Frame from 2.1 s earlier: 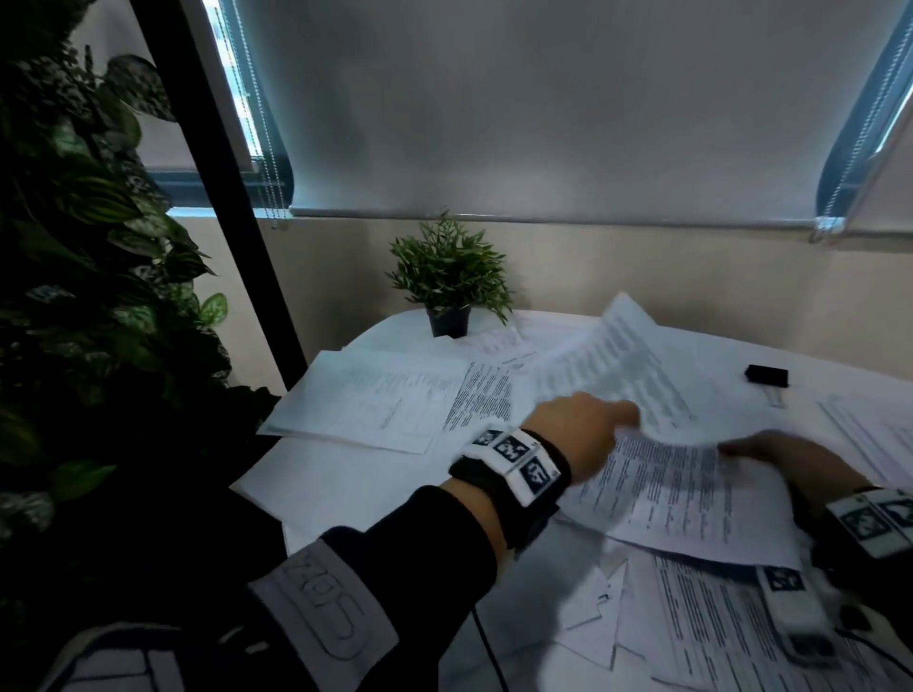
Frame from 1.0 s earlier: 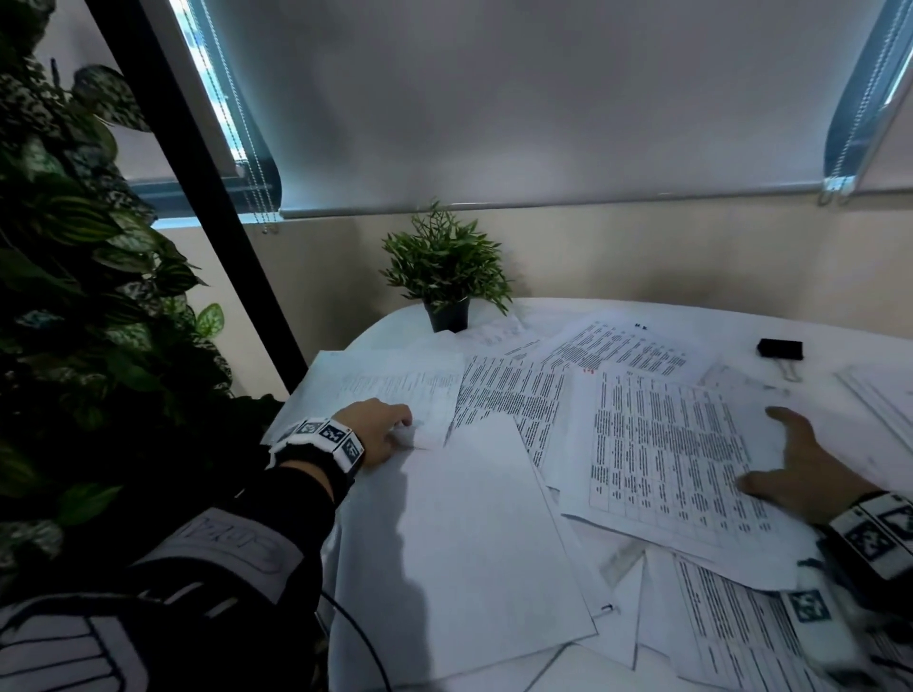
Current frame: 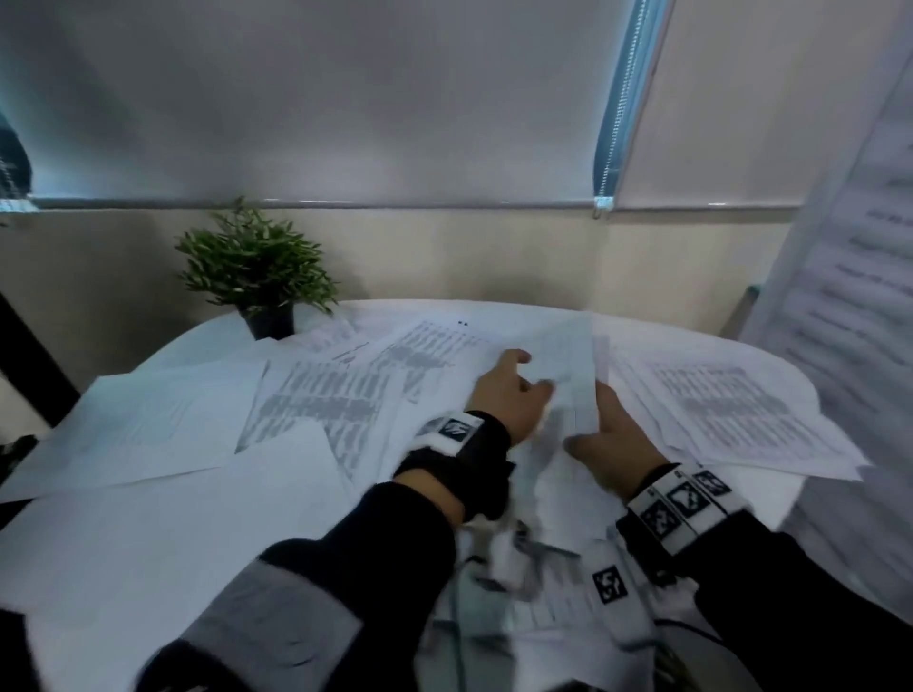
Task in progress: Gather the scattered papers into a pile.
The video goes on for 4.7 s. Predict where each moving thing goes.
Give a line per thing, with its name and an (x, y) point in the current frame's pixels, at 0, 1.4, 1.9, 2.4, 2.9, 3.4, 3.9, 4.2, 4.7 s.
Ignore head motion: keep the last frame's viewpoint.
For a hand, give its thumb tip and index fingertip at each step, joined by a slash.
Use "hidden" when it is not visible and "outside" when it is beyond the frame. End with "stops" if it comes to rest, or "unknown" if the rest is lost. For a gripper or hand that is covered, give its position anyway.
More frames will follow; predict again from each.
sheet with short text list: (146, 425) hidden (313, 461) (426, 521) (475, 481) (493, 469) (513, 523) (522, 562) hidden
sheet with printed table and blank back: (200, 549) (200, 549) (217, 533) (230, 520) (239, 511) (277, 544) (423, 395) (478, 465) (537, 445)

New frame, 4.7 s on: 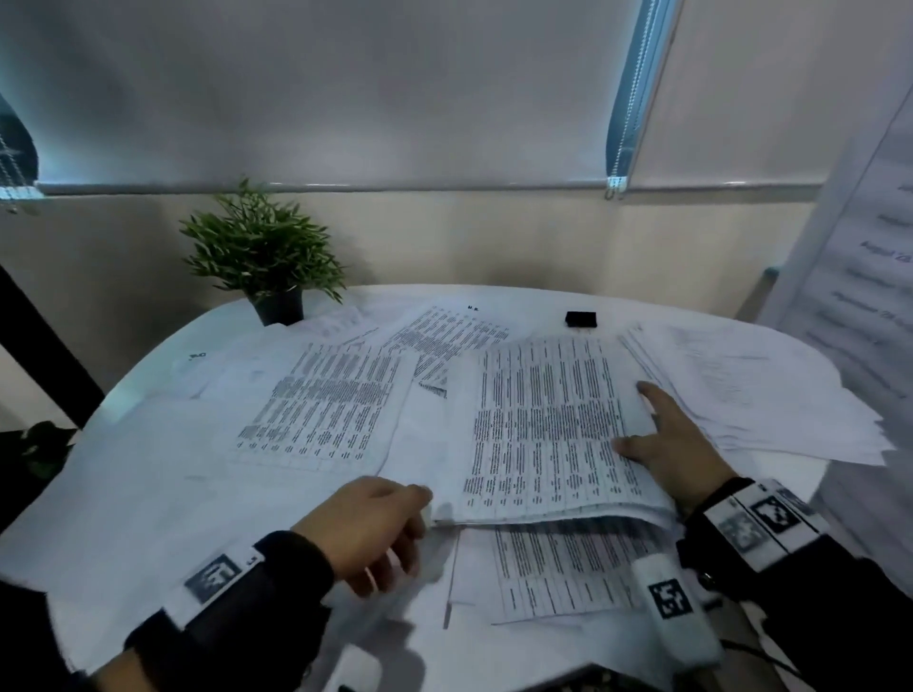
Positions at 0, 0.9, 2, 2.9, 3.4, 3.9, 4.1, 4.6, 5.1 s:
sheet with printed table and blank back: (553, 428) (735, 384) (728, 380) stops
sheet with printed table: (328, 404) (328, 404) (383, 380) (341, 446) (341, 463) (345, 486) (366, 536) hidden hidden
table sheet marked H.R.: (445, 340) (445, 340) (445, 340) (429, 342) (426, 343) (313, 406) (307, 457) (327, 462) (316, 448)
sheet with dense printed table: (571, 571) (571, 571) (571, 571) (571, 571) (571, 571) (571, 571) (571, 571) (571, 571) (560, 505)
left hand: (428, 488)/(421, 534) (463, 460)/(457, 451) (404, 402)/(402, 397) (255, 458)/(257, 441) (244, 489)/(240, 448) (150, 417)/(235, 437) (195, 415)/(256, 435) (256, 486)/(241, 464) (246, 460)/(233, 431)
right hand: (611, 440)/(629, 385) (790, 392)/(777, 366) (413, 369)/(443, 359) (463, 365)/(460, 351) (467, 343)/(455, 352) (366, 359)/(324, 398) (368, 423)/(336, 458) (472, 408)/(499, 369) (546, 464)/(602, 399)

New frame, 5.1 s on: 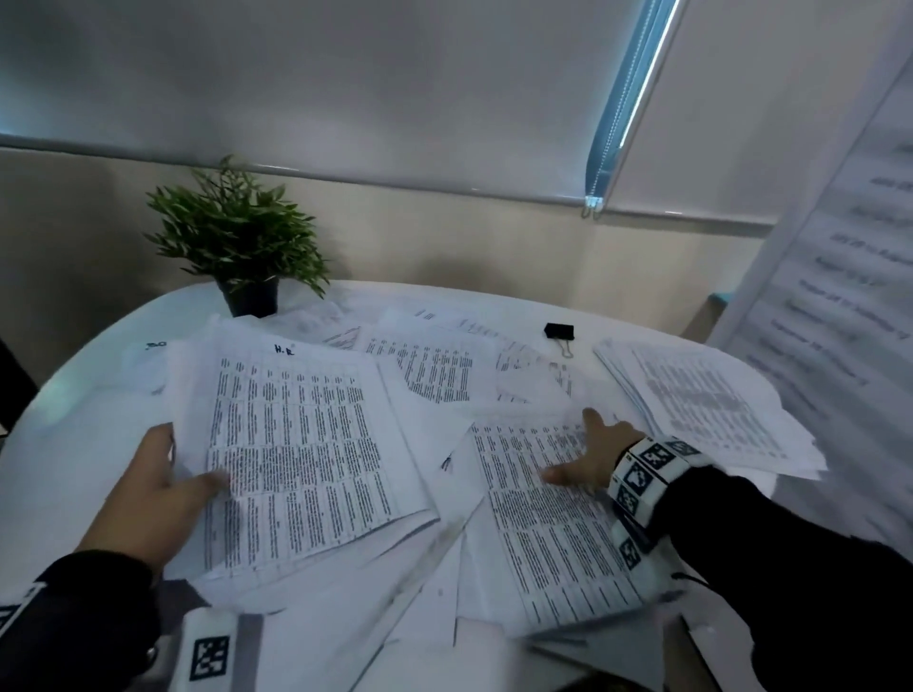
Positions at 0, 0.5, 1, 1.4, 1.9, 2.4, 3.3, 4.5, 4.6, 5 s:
table sheet marked H.R.: (297, 454) (317, 444) (358, 473) hidden hidden hidden hidden hidden hidden hidden
sheet with dense printed table: (556, 517) (574, 501) (511, 422) (413, 496) (397, 494) (393, 515) hidden hidden hidden hidden
printed form sheet: hidden hidden (574, 573) (574, 573) (576, 506) (644, 366) (362, 471) (369, 449) (364, 444) hidden
sheets with text paragraphs: hidden hidden hidden hidden hidden (581, 517) (560, 512) (600, 335) (596, 320) (484, 372)
left hand: (227, 467)/(213, 434) (242, 461)/(235, 421) (346, 421)/(366, 437) (323, 474)/(279, 407) (290, 514)/(327, 477) (312, 488)/(331, 447) (264, 464)/(255, 371) (277, 439)/(318, 414) (289, 432)/(325, 413) (331, 381)/(361, 382)
right hand: (538, 475)/(586, 412) (635, 395)/(631, 396) (590, 333)/(578, 320) (557, 429)/(592, 388) (582, 470)/(627, 419) (703, 312)/(695, 304) (575, 478)/(619, 423) (672, 339)/(630, 305) (663, 323)/(629, 292) (533, 330)/(531, 316)

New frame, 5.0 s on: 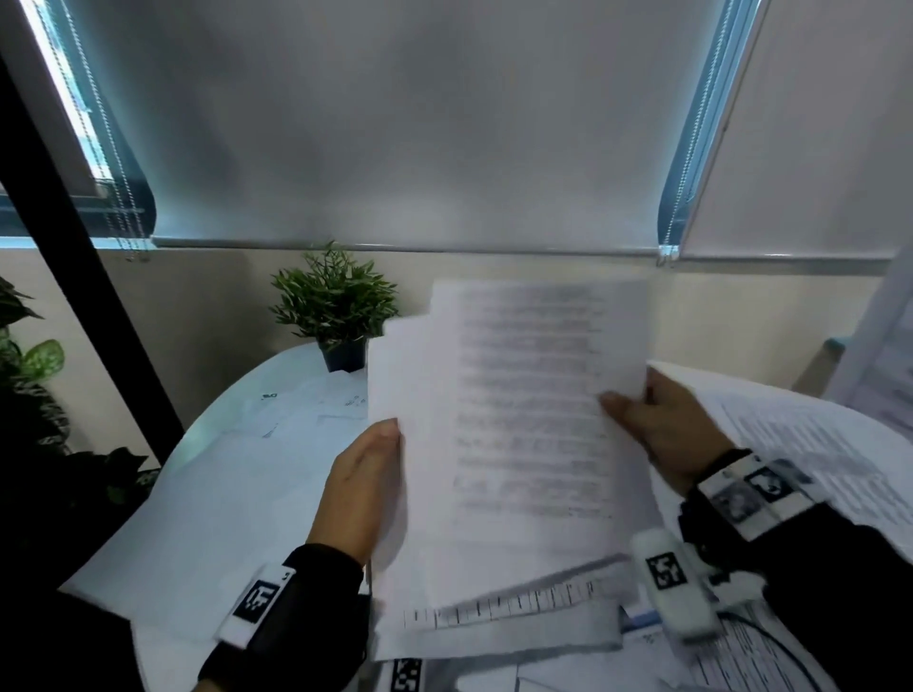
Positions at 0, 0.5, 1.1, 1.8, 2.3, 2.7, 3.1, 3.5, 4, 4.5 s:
sheets with text paragraphs: (531, 421) (498, 438) (504, 448) (822, 405) (793, 458) stops
sheet with screenshots: hidden hidden hidden hidden (448, 485) (435, 480) (456, 410) (479, 389) (622, 316) (691, 400)
left hand: (400, 428)/(425, 429) (432, 420)/(393, 329) (429, 447)/(431, 417) (476, 441)/(492, 440) (412, 490)/(405, 472) (490, 583)/(442, 514) (419, 439)/(427, 411) (432, 419)/(452, 383) (518, 490)/(511, 456) (526, 433)/(527, 425)
right hand: (589, 382)/(590, 368) (553, 408)/(578, 403) (571, 481)/(571, 435) outside (845, 465)/(889, 450) (577, 462)/(563, 440) (521, 476)/(532, 424) (537, 432)/(536, 421) (681, 375)/(684, 354) (770, 440)/(784, 401)

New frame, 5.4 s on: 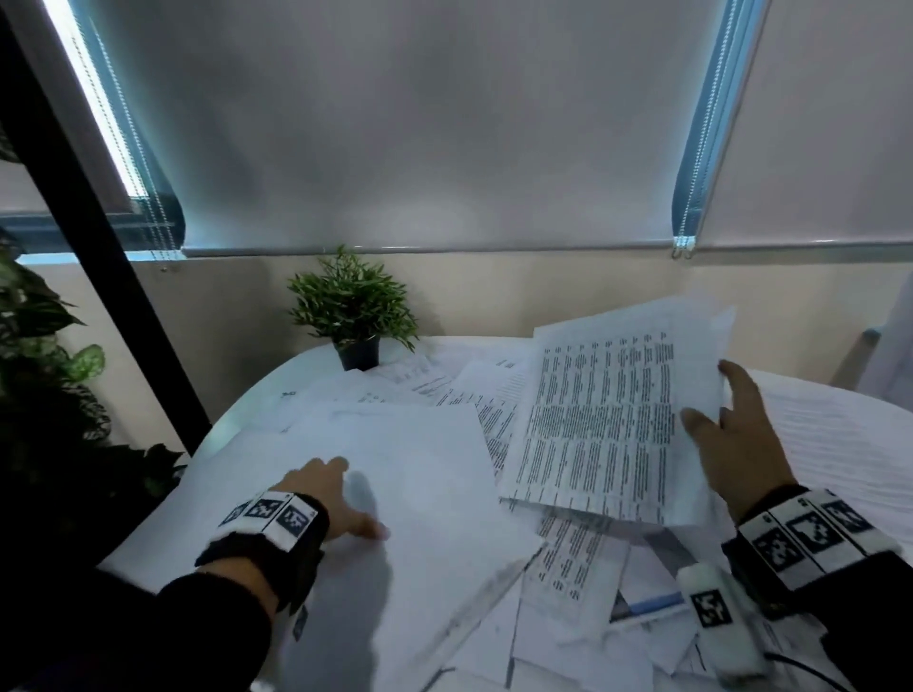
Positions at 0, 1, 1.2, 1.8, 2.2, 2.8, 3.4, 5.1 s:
mostly blank sheet: (407, 542) (479, 357) (540, 403) (555, 437) (565, 452) hidden hidden hidden
sheet with text and box: hidden hidden hidden (356, 485) (317, 329) (551, 471) (616, 395) hidden
left hand: (392, 528)/(349, 468) (538, 367)/(526, 386) (498, 366)/(527, 404) (348, 502)/(336, 497) (303, 320)/(308, 320) (504, 532)/(508, 522) (560, 403)/(519, 385) unknown
right hand: (683, 407)/(711, 359) (528, 414)/(527, 369) (564, 432)/(569, 371) (602, 433)/(582, 394) (616, 453)/(601, 414) (611, 469)/(607, 452) (713, 437)/(709, 362) unknown

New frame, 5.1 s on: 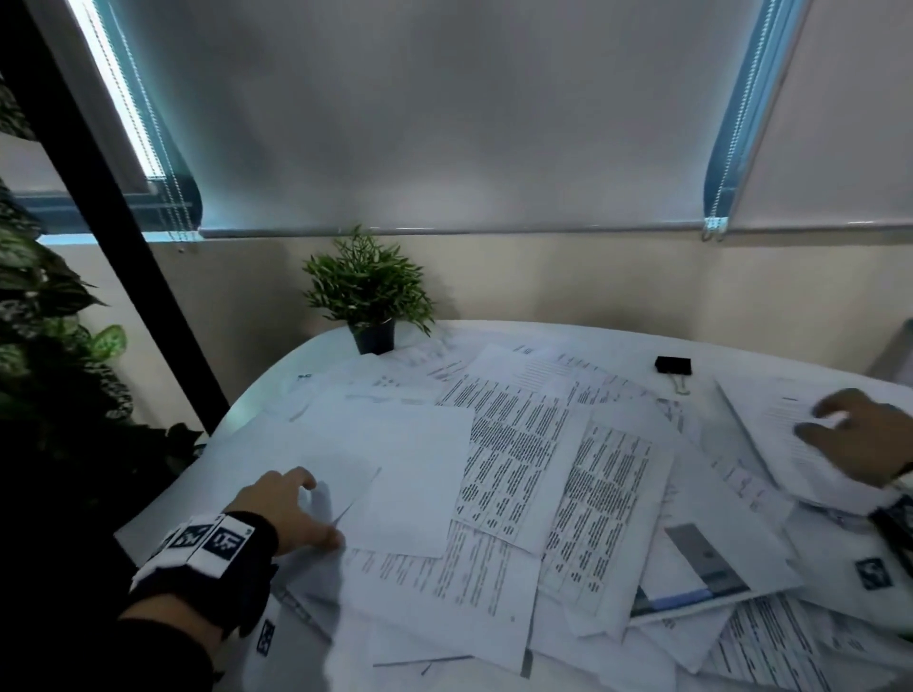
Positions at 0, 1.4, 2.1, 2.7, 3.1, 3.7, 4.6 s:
sheet with printed table and blank back: hidden (621, 468) (605, 483) hidden hidden hidden hidden
sheet with printed table and blank back: (399, 474) (360, 462) (535, 253) (672, 466) (828, 415) (806, 445) (816, 453)
sheet with printed table: (511, 454) (511, 454) (511, 454) (511, 454) (511, 454) (525, 432) (363, 415)

